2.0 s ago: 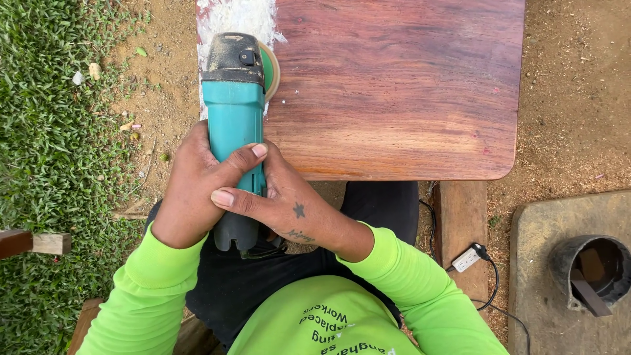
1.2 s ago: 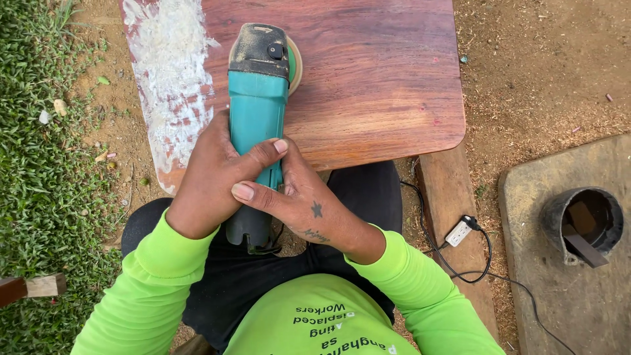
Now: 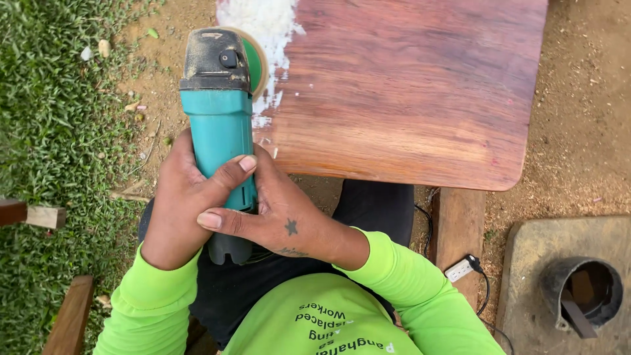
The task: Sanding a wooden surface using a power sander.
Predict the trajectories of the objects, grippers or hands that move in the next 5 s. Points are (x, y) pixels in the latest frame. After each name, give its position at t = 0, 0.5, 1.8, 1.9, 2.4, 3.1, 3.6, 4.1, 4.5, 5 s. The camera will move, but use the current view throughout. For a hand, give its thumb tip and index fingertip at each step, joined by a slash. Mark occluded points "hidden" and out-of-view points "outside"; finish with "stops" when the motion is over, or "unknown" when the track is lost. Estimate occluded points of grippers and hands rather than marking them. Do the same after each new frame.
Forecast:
teal power sander: (223, 140) (165, 178) (180, 181) (184, 179) (194, 173) (180, 171) (205, 171) (177, 171) (189, 172) (212, 183)
left hand: (246, 162)/(229, 136) (191, 194)/(177, 170) (206, 196)/(192, 177) (210, 195)/(194, 176) (217, 191)/(203, 165) (205, 188)/(190, 166) (225, 194)/(212, 169) (202, 189)/(188, 165) (209, 190)/(199, 166) (231, 206)/(216, 176)
right hand: (205, 217)/(218, 139) (150, 252)/(160, 177) (164, 248)/(176, 180) (167, 247)/(178, 179) (181, 243)/(191, 183) (165, 237)/(177, 183) (186, 243)/(199, 188) (163, 239)/(175, 183) (177, 240)/(189, 187) (192, 255)/(207, 192)

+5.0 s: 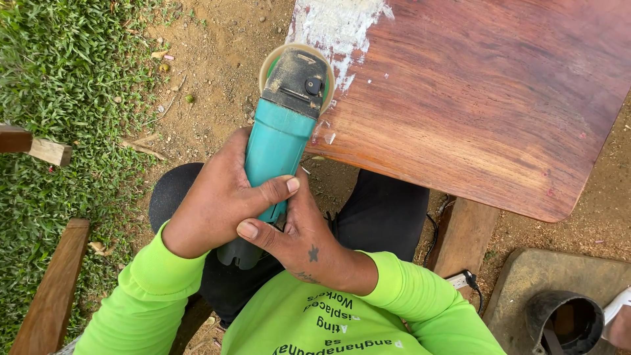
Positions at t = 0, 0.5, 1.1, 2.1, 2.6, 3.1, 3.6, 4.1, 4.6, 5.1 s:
teal power sander: (275, 151) (235, 150) (227, 154) (274, 168) (234, 157) (239, 158) (263, 172) (259, 169) (235, 147) (243, 150)
left hand: (292, 180)/(276, 143) (257, 174)/(241, 140) (248, 176)/(235, 142) (292, 198)/(273, 163) (257, 182)/(243, 146) (260, 184)/(242, 150) (281, 201)/(263, 162) (278, 201)/(257, 156) (258, 173)/(240, 143) (264, 177)/(250, 145)
right hand: (247, 224)/(262, 158) (221, 226)/(227, 150) (211, 228)/(218, 155) (251, 243)/(264, 172) (218, 234)/(225, 153) (221, 234)/(231, 159) (241, 247)/(252, 176) (238, 249)/(252, 170) (216, 221)/(228, 143) (225, 225)/(232, 150)

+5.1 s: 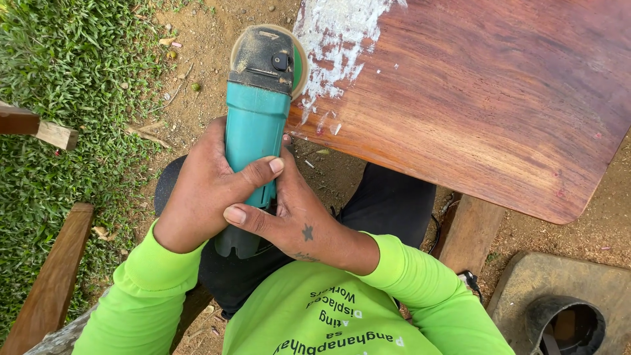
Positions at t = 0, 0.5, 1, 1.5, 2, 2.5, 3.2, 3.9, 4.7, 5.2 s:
teal power sander: (253, 135) (290, 140) (276, 121) (246, 95) (245, 62) (252, 50) (270, 53) (327, 57) (264, 29) (286, 33)
left hand: (274, 163)/(260, 131) (306, 174)/(291, 135) (297, 153)/(279, 116) (270, 122)/(249, 96) (267, 91)/(250, 65) (274, 79)/(255, 53) (289, 84)/(274, 58) (341, 92)/(323, 65) (286, 60)/(263, 38) (305, 64)/(286, 40)
right hand: (234, 209)/(242, 135) (264, 216)/(277, 147) (254, 201)/(268, 123) (225, 167)/(236, 104) (217, 134)/(240, 85) (223, 117)/(242, 73) (240, 120)/(257, 80) (291, 121)/(307, 75) (236, 98)/(257, 64) (256, 101)/(272, 67)

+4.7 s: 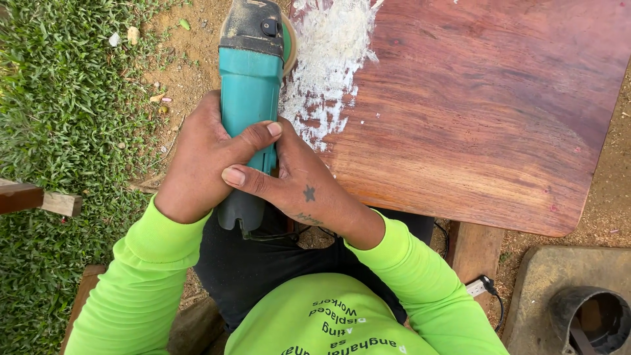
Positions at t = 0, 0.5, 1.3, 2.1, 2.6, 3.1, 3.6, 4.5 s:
teal power sander: (248, 106) (269, 105) (284, 105) (279, 93) (342, 98) (344, 108) (308, 110) (368, 110)
left hand: (272, 129)/(249, 110) (289, 130)/(270, 108) (304, 131)/(282, 111) (299, 119)/(279, 99) (360, 127)/(339, 105) (363, 138)/(344, 110) (328, 135)/(307, 112) (387, 138)/(364, 114)
right hand: (232, 173)/(247, 131) (250, 173)/(261, 132) (264, 173)/(274, 130) (259, 159)/(270, 118) (318, 162)/(322, 118) (319, 176)/(325, 127) (289, 181)/(290, 122) (343, 177)/(343, 124)

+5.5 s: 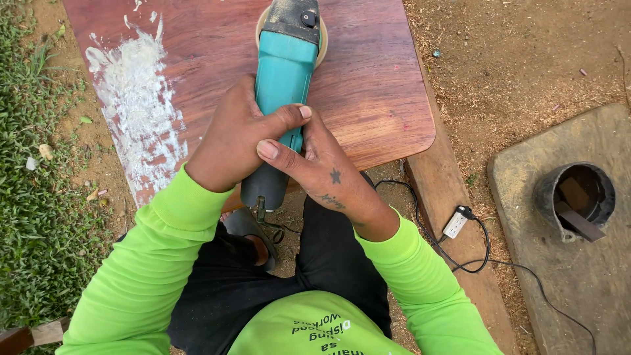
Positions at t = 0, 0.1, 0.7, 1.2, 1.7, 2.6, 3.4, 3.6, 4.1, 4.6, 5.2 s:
teal power sander: (281, 93) (294, 90) (359, 87) (299, 87) (221, 107) (260, 95) (362, 90) (372, 92) (306, 103) (284, 114) (249, 128)
left hand: (301, 111)/(278, 104) (312, 108)/(287, 104) (377, 110)/(348, 99) (321, 109)/(298, 97) (242, 121)/(231, 114) (282, 112)/(266, 103) (379, 111)/(353, 97) (388, 118)/(359, 100) (327, 124)/(309, 108) (303, 131)/(288, 118) (269, 143)/(250, 127)
right hand: (266, 145)/(269, 108) (278, 142)/(280, 107) (342, 135)/(338, 104) (284, 144)/(289, 109) (208, 168)/(222, 131) (244, 154)/(252, 113) (342, 140)/(341, 107) (350, 145)/(350, 113) (288, 161)/(295, 117) (267, 171)/(274, 129) (231, 190)/(244, 142)

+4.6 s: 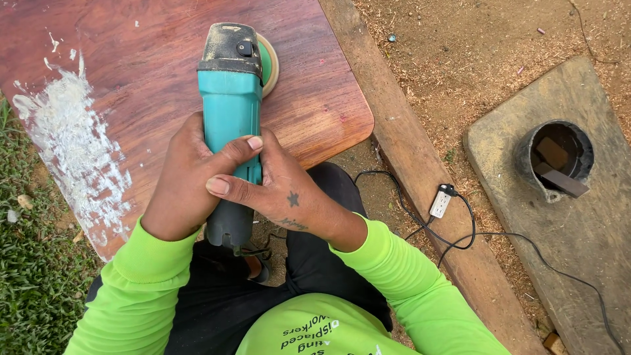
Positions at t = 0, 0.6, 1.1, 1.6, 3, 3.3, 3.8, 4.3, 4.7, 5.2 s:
teal power sander: (232, 125) (198, 143) (137, 184) (138, 185) (190, 151) (231, 135) (287, 117) (317, 110) (256, 114) (252, 121)
left hand: (252, 141)/(239, 128) (219, 156)/(204, 142) (162, 193)/(149, 175) (163, 191)/(151, 176) (213, 165)/(200, 152) (253, 152)/(241, 136) (307, 134)/(285, 120) (335, 131)/(314, 115) (276, 130)/(260, 118) (273, 135)/(260, 120)
right hand: (217, 185)/(229, 141) (180, 209)/(199, 157) (117, 254)/(135, 190) (127, 253)/(143, 192) (177, 217)/(193, 171) (218, 195)/(231, 156) (273, 168)/(278, 133) (300, 164)/(306, 127) (242, 173)/(252, 135) (240, 176)/(250, 138)

